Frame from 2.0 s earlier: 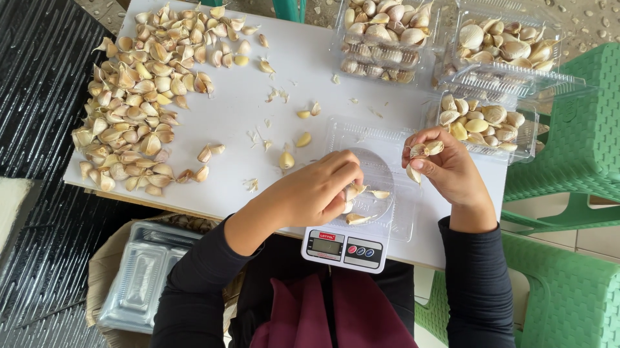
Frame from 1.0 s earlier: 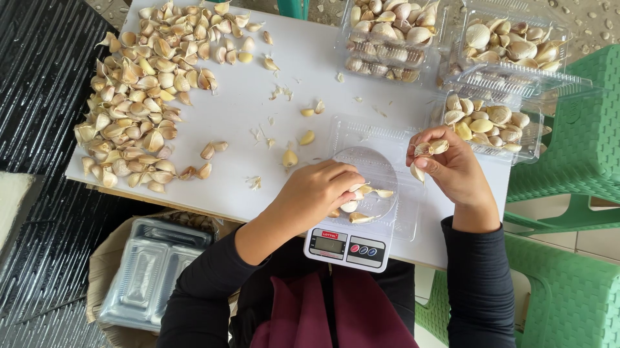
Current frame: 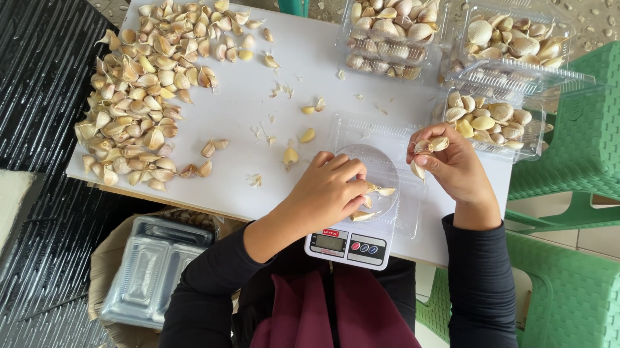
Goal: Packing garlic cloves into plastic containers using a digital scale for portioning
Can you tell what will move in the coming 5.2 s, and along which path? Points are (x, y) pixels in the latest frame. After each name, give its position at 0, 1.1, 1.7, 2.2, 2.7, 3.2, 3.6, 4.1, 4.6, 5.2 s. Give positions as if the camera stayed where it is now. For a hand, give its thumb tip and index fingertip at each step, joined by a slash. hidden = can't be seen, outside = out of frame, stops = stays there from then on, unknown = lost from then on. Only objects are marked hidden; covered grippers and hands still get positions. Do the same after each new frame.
small bunch of garlic cloves: (427, 152) (404, 176) (421, 172) (420, 171) (417, 173) (418, 175) (414, 170) (419, 162) stops
left hand: (362, 195)/(356, 195) (396, 190)/(400, 166) (365, 192)/(367, 185) (364, 204)/(364, 201) (372, 200)/(368, 198) (411, 194)/(393, 185) (390, 195)/(389, 181) (363, 206)/(368, 196) (364, 215)/(363, 211) (367, 208)/(364, 209)
right hand: (415, 158)/(421, 143) (390, 187)/(391, 172) (402, 182)/(402, 170) (404, 180)/(404, 167) (397, 181)/(400, 169) (398, 181)/(405, 170) (395, 178)/(397, 166) (401, 172)/(397, 150) stops

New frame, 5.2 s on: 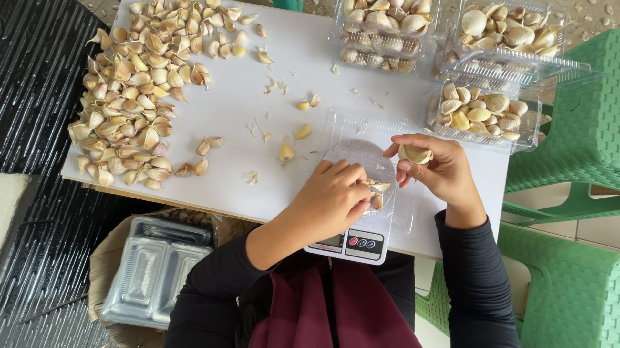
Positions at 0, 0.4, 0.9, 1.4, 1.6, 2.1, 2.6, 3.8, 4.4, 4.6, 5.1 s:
small bunch of garlic cloves: (416, 155) (412, 164) (408, 166) (413, 163) (406, 168) (401, 174) (404, 169) (420, 174) (421, 173) (416, 166) hidden
left hand: (364, 202)/(360, 203) (387, 175)/(400, 155) (386, 177)/(391, 169) (397, 177)/(399, 164) (393, 174)/(394, 160) (385, 166)/(384, 162) (383, 161)/(388, 161) (361, 176)/(372, 165) (354, 166)/(365, 154) (351, 166)/(366, 152) (352, 174)/(359, 164)
right hand: (398, 164)/(392, 142) (396, 179)/(389, 147) (394, 181)/(385, 150) (393, 171)/(394, 147) (386, 168)/(389, 145) (382, 168)/(383, 147) (385, 164)/(385, 147) (391, 176)/(391, 167) (394, 180)/(389, 171) (409, 179)/(396, 165) (391, 190)/(391, 177)

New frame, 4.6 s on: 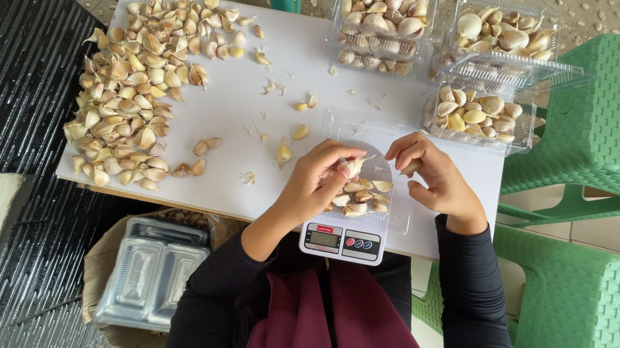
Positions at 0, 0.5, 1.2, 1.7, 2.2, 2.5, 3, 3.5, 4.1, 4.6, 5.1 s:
large garlic clove with thin stem: (352, 167) (352, 172) (374, 181) (368, 173) (362, 167) (361, 166) (361, 167) (371, 178) (389, 177) (383, 182) (384, 182)
left hand: (348, 168)/(363, 154) (348, 176)/(356, 166) (370, 184)/(371, 181) (359, 175)/(360, 171) (355, 170)/(354, 166) (356, 172)/(354, 168) (356, 172)/(354, 169) (367, 181)/(366, 177) (353, 182)/(352, 185) (376, 194)/(375, 197) (364, 189)/(364, 190)
right hand: (405, 181)/(393, 167) (388, 191)/(388, 179) (383, 182)/(380, 170) (385, 164)/(378, 160) (378, 179)/(374, 171) (391, 173)/(385, 165) (407, 158)/(406, 156) (379, 183)/(377, 169) (404, 165)/(401, 168) (395, 171)/(392, 169) (397, 173)/(394, 171)

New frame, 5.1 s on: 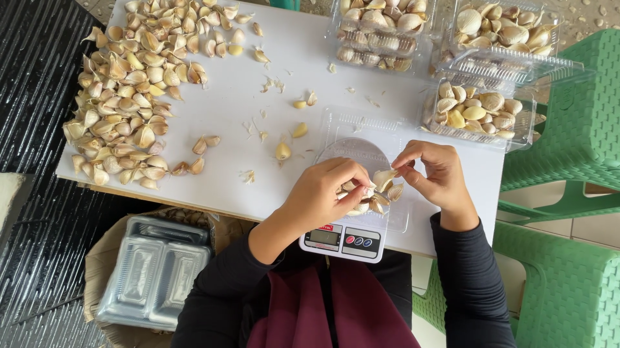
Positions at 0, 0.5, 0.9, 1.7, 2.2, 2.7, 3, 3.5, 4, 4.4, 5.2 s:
large garlic clove with thin stem: (384, 179) (410, 166) (433, 154) (386, 204) (387, 213) (387, 213) (387, 213) (387, 213) (387, 213) (387, 213) hidden
scrap of white garlic skin: (369, 191) (386, 207) (428, 201) hidden hidden hidden hidden hidden hidden hidden hidden
left hand: (363, 186)/(364, 187) (381, 201)/(382, 201) (419, 197)/(423, 194) (377, 204)/(383, 190) (370, 214)/(376, 204) (369, 204)/(367, 199) (358, 212)/(363, 198) (327, 193)/(329, 187) (251, 181)/(241, 172) (249, 178)/(247, 171) (183, 184)/(161, 179)
right hand: (397, 170)/(394, 168) (429, 153)/(425, 153) (457, 145)/(454, 146) (393, 198)/(395, 192) (392, 198)/(392, 191) (383, 207)/(380, 180) (378, 202)/(374, 172) (395, 165)/(399, 157) (303, 171)/(290, 158) (277, 161)/(268, 140) (216, 140)/(215, 139)

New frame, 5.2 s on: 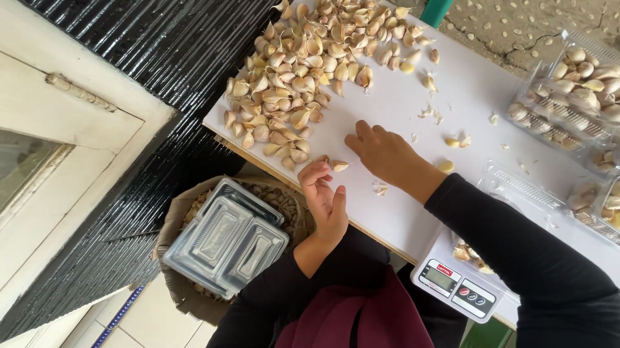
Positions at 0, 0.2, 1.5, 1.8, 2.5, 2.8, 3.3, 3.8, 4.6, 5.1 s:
handful of unpeeled garlic cloves: (336, 163) (336, 163) (317, 157) (328, 157) (342, 158) (350, 151) (371, 156) (449, 194) (525, 269) (542, 265)
left hand: (341, 185)/(329, 173) (336, 185)/(330, 172) (325, 181)/(302, 147) (322, 180)/(321, 145) (339, 169)/(338, 142) (348, 162)/(350, 141) (365, 154)/(369, 138) (403, 171)/(421, 170) (558, 289)/(581, 269) (567, 275)/(588, 265)
right hand: (360, 147)/(359, 146) (362, 148)/(360, 146) (319, 177)/(305, 147) (326, 173)/(321, 145) (351, 159)/(348, 153) (359, 158)/(359, 141) (378, 164)/(376, 154) (462, 188)/(449, 176) (543, 262)/(526, 245) (554, 251)/(535, 237)

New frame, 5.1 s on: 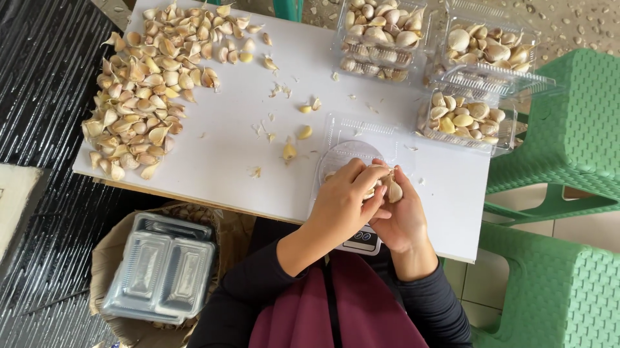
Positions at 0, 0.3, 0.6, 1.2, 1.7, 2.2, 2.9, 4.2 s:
handful of unpeeled garlic cloves: (387, 186) (384, 188) (394, 187) (421, 195) (428, 200) (432, 204) (430, 204) (395, 185)
left hand: (381, 187)/(389, 173) (381, 190)/(386, 178) (364, 190)/(363, 176) (366, 213)/(373, 195) (368, 213)/(369, 202) (365, 210)/(373, 205) (365, 206)/(359, 209) (339, 202)/(336, 204)
right hand: (396, 171)/(377, 164) (396, 170)/(373, 169) (413, 169)/(398, 166) (438, 178)/(423, 175) (444, 184)/(430, 182) (447, 188)/(434, 185) (443, 191)/(432, 188) (384, 193)/(376, 180)

